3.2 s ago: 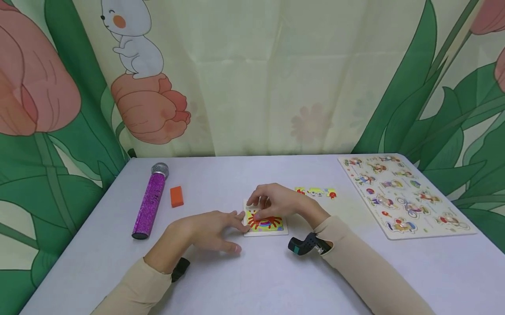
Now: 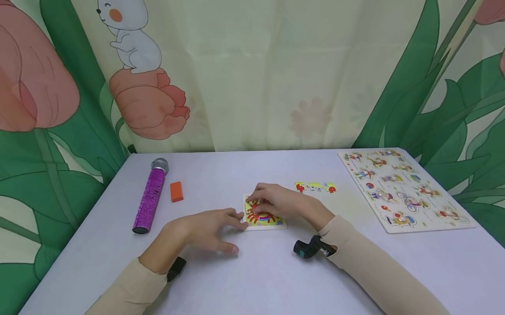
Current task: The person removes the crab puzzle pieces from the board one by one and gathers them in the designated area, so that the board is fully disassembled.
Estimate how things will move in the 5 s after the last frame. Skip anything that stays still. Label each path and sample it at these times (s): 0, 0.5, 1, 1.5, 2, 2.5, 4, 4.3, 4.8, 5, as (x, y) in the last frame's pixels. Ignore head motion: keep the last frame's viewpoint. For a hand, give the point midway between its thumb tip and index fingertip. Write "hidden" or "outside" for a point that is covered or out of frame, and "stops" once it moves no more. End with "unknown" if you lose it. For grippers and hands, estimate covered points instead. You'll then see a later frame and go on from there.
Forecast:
yellow puzzle piece with red crab legs: (252, 206) (263, 201) (275, 199) (289, 195) (300, 195) (304, 197) (303, 199) hidden hidden hidden
right hand: (253, 209) (264, 203) (277, 201) (290, 197) (303, 196) (307, 198) (305, 199) (294, 200) (272, 205) (266, 206)

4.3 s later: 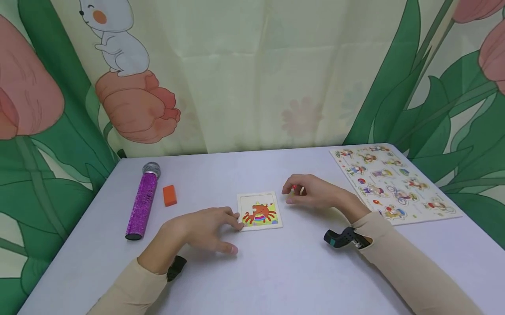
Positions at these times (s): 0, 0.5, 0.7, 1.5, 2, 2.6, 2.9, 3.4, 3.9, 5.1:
orange crab body puzzle piece: (259, 209) (259, 209) (258, 209) (259, 209) (259, 208) (259, 206) (259, 206) (258, 207) (260, 204) (264, 199)
left hand: (243, 243) (241, 238) (240, 232) stops
right hand: (288, 199) (267, 204) (261, 206) (259, 212) (259, 211) (258, 210) (258, 211) (258, 211) (261, 208) (267, 200)

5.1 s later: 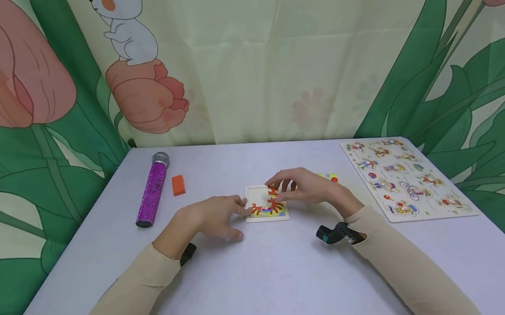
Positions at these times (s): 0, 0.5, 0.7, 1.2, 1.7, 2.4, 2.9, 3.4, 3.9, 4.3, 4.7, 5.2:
orange crab body puzzle piece: (272, 192) (281, 191) (286, 189) (301, 189) (308, 188) (320, 187) (322, 189) (321, 191) (321, 192) (321, 192) (321, 192) hidden
right hand: (274, 194) (283, 193) (288, 191) (302, 192) (309, 191) (322, 190) (326, 191) (325, 190) (325, 190) (324, 188) (319, 184) (301, 186)

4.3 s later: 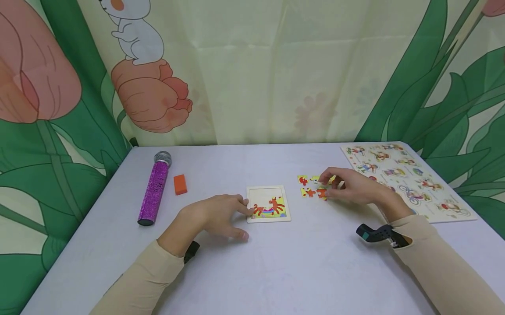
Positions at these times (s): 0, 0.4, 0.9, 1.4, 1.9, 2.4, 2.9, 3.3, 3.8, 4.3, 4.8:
right hand: (326, 190) (320, 186) (303, 188) (284, 192) (275, 205) stops

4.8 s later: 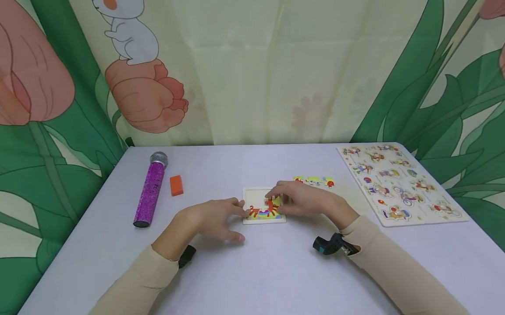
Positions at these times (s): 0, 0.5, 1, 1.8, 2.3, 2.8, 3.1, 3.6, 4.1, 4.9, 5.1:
yellow puzzle piece with red crab legs: (273, 202) (277, 203) (276, 200) (285, 184) (295, 181) (307, 183) (317, 181) (330, 186) (335, 193) stops
right hand: (275, 206) (278, 209) (278, 202) (286, 187) (297, 184) (310, 183) (319, 183) (333, 188) (338, 194) stops

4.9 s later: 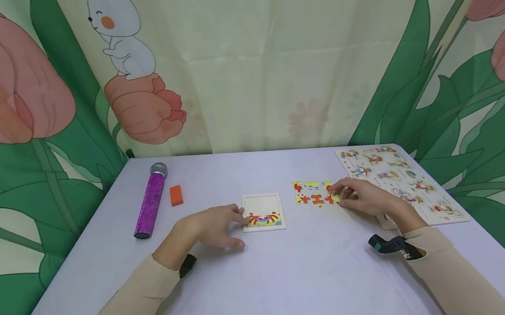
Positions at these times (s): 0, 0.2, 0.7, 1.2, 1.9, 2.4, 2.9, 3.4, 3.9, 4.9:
corner puzzle piece with crab legs: (252, 221) (252, 221) (252, 221) (252, 221) (252, 221) (252, 221) (252, 221) (253, 220) (252, 220) (261, 215)
left hand: (249, 236) (249, 236) (248, 236) (246, 239) (244, 232) (249, 215) stops
right hand: (338, 198) (339, 199) (339, 192) (315, 194) (280, 198) (267, 209) (259, 219) stops

